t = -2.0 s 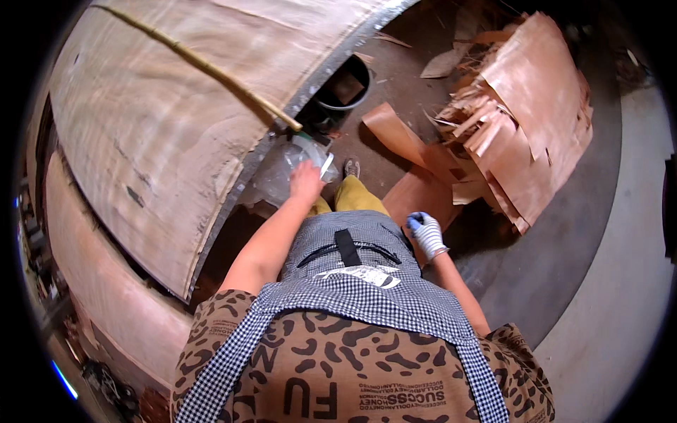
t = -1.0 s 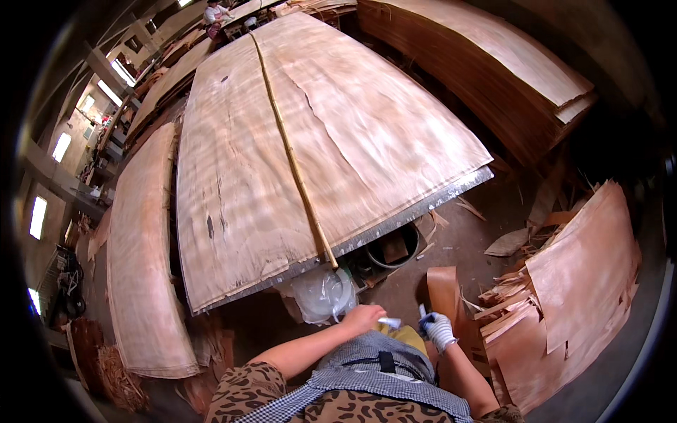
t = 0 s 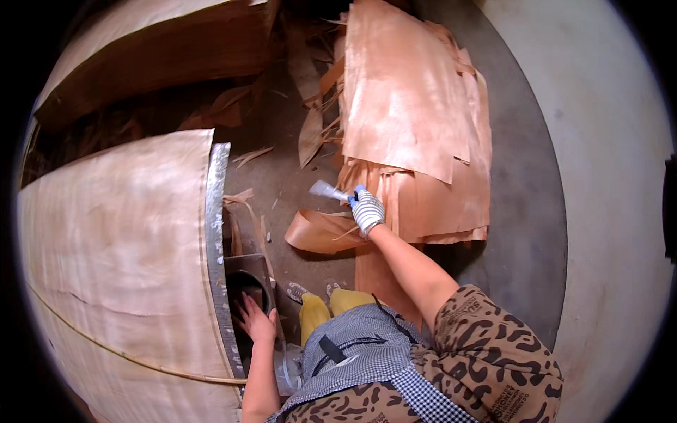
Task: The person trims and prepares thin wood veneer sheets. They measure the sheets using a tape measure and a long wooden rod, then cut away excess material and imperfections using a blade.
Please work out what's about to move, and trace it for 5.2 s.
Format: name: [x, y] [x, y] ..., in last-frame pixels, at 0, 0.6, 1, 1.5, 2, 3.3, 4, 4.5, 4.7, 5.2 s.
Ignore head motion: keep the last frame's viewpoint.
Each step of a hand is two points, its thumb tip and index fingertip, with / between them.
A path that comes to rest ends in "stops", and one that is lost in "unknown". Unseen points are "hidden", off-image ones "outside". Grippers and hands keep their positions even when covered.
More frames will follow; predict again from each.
white paper tape strip: [329, 191] [377, 200] [403, 205] [414, 208] [423, 207] [403, 197] [353, 231] [289, 273] [280, 237] [266, 151]
black cutting knife: [353, 201] [395, 276] [427, 186] [429, 181] [430, 181] [424, 179] [365, 233] [311, 266] [302, 273] [257, 111]
long narrow orange veneer strip: [320, 232] [320, 232] [320, 232] [320, 232] [318, 231] [315, 277] [261, 416] [152, 373] [107, 331] [104, 407]
left hand: [274, 313]/[248, 298] [373, 278]/[372, 279] [342, 274]/[335, 263] [328, 247]/[326, 242] [315, 242]/[312, 240] [278, 277]/[267, 281] unknown
right hand: [354, 196]/[355, 200] [384, 253]/[377, 252] [416, 167]/[416, 170] [417, 167]/[417, 171] [421, 167]/[424, 172] [414, 161]/[412, 164] [359, 243]/[353, 243] [293, 286]/[286, 285] [288, 288]/[284, 287] [234, 119]/[231, 122]

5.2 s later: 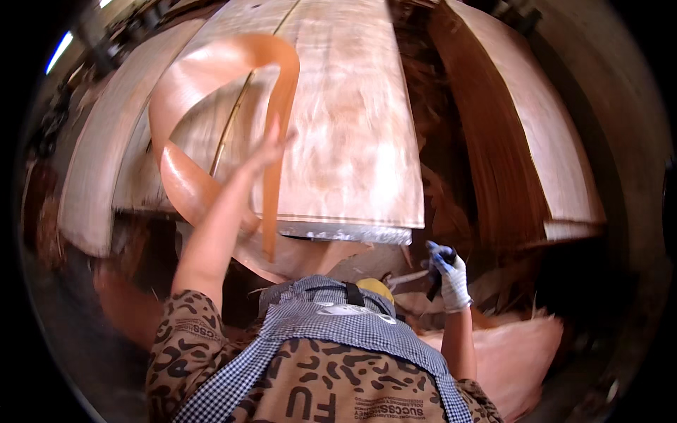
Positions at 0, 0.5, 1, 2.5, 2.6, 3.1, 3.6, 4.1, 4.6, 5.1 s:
white paper tape strip: [407, 278] [509, 251] [426, 163] hidden hidden [341, 91] [341, 91] [341, 91] [341, 91] hidden
black cutting knife: [440, 275] [521, 230] [464, 147] [381, 41] [374, 41] [318, 29] [307, 47] [297, 67] [301, 88] [298, 45]
long narrow orange veneer strip: [201, 74] [249, 100] [321, 68] [332, 79] [333, 83] [304, 69] [290, 78] [284, 106] [284, 100] [283, 89]
left hand: [290, 133]/[272, 113] [290, 195]/[276, 193] [388, 115]/[384, 116] [350, 102]/[333, 94] [353, 104]/[333, 97] [312, 131]/[290, 121] [309, 88]/[291, 83] [285, 120]/[269, 119] [288, 105]/[273, 106] [301, 83]/[291, 83]
right hand: [434, 255]/[432, 252] [514, 221]/[510, 219] [459, 150]/[454, 150] [380, 40]/[380, 41] [372, 41]/[372, 42] [318, 31]/[315, 29] [306, 48]/[301, 49] [299, 69]/[297, 70] [301, 84]/[302, 86] [298, 48]/[295, 46]

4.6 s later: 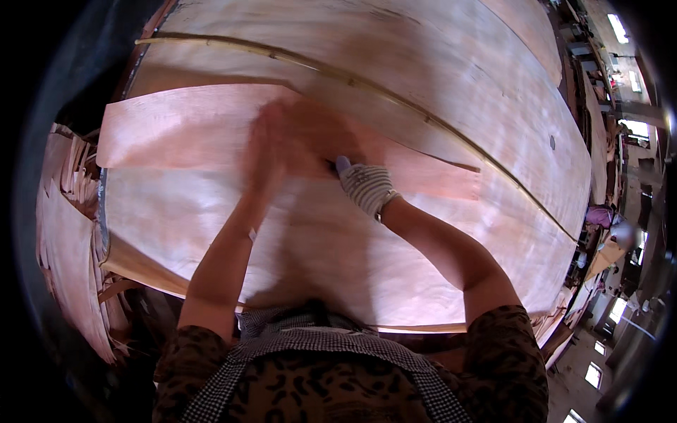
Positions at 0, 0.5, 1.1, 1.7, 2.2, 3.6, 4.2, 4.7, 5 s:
white paper tape strip: [252, 235] hidden hidden hidden hidden [288, 246] [315, 166] [393, 174] [405, 177]
black cutting knife: [333, 167] [445, 181] [427, 184] [479, 169] [423, 149] [337, 257] [324, 130] [406, 162] [415, 174]
long narrow orange veneer strip: [286, 132] [284, 130] [281, 130] [307, 133] [289, 132] [180, 201] stops
small orange veneer patch: hidden hidden hidden hidden hidden [368, 173] [349, 149] [338, 149] [342, 148]
short white tape piece: hidden hidden hidden hidden hidden hidden hidden [295, 156] [299, 132]
left hand: [285, 138]/[286, 113] [334, 168]/[338, 150] [336, 166]/[341, 149] [334, 161]/[338, 145] [335, 158]/[336, 145] [391, 103]/[391, 105] [280, 135]/[287, 115] [306, 157]/[319, 135] [393, 175]/[403, 160]
right hand: [338, 167]/[344, 170] [439, 179]/[444, 176] [423, 182]/[421, 171] [467, 177]/[472, 176] [423, 158]/[429, 148] [306, 257]/[309, 239] [309, 139]/[313, 142] [385, 164]/[389, 160] [404, 182]/[413, 184]

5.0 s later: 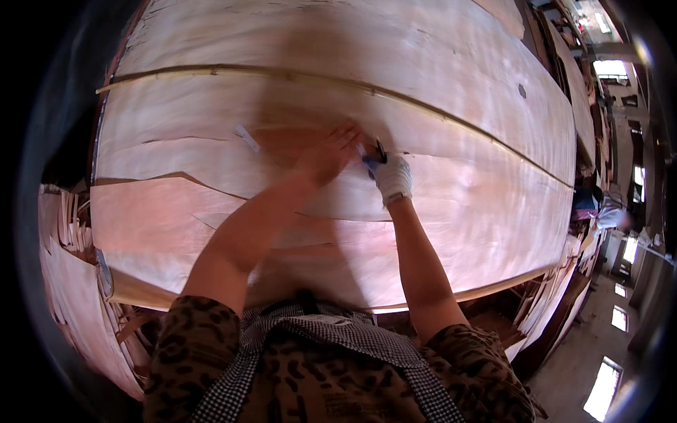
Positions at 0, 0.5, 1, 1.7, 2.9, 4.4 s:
black cutting knife: [381, 152] [408, 261] [371, 301] [274, 365] hidden [90, 146]
long narrow orange veneer strip: [217, 217] [216, 212] [202, 183] [190, 187] hidden hidden
small orange veneer patch: [296, 143] [314, 138] stops
left hand: [356, 158]/[363, 141] [154, 236]/[146, 223] [101, 231]/[94, 225] [78, 202]/[76, 189] unknown
right hand: [370, 163]/[382, 163] [399, 263]/[401, 266] [363, 303]/[367, 301] [271, 367]/[277, 364] [131, 305]/[134, 299] [86, 145]/[91, 139]

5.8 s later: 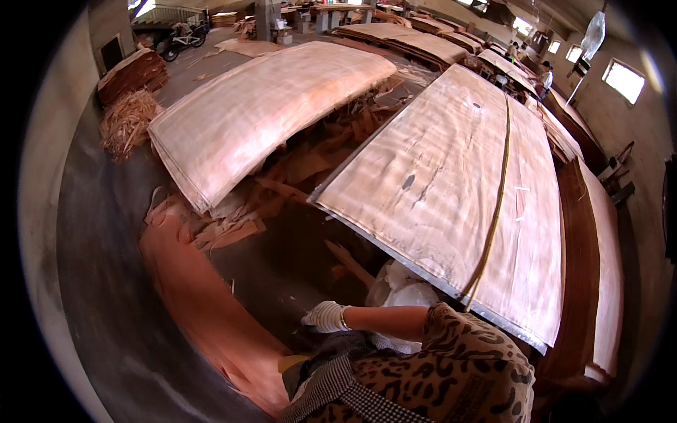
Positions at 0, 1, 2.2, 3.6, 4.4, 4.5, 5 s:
black cutting knife: hidden hidden [179, 155] [147, 133] [165, 150] [164, 151] [171, 149]
large wide orange veneer sheet: hidden hidden [186, 106] [186, 106] [186, 106] [186, 106] [176, 120]
right hand: [313, 329]/[307, 324] [204, 219]/[206, 217] [177, 156]/[180, 158] [144, 133]/[146, 135] [166, 148]/[166, 150] stops

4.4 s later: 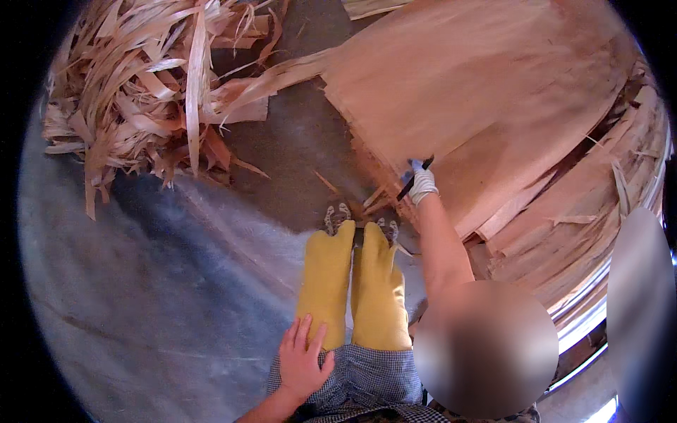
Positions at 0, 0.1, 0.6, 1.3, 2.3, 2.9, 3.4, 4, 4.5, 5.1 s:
black cutting knife: [416, 178] [408, 173] [436, 167] [501, 385] hidden outside outside outside [515, 412] [536, 395]
large wide orange veneer sheet: [455, 74] [455, 74] [480, 73] hidden hidden outside outside outside [572, 398] [604, 375]
left hand: [330, 355]/[322, 328] [328, 356]/[321, 329] [335, 352]/[331, 325] [326, 303]/[365, 282] [537, 386]/[526, 356] unknown
right hand: [412, 158]/[409, 162] [406, 154]/[405, 157] [412, 157]/[415, 164] [482, 392]/[490, 374] unknown

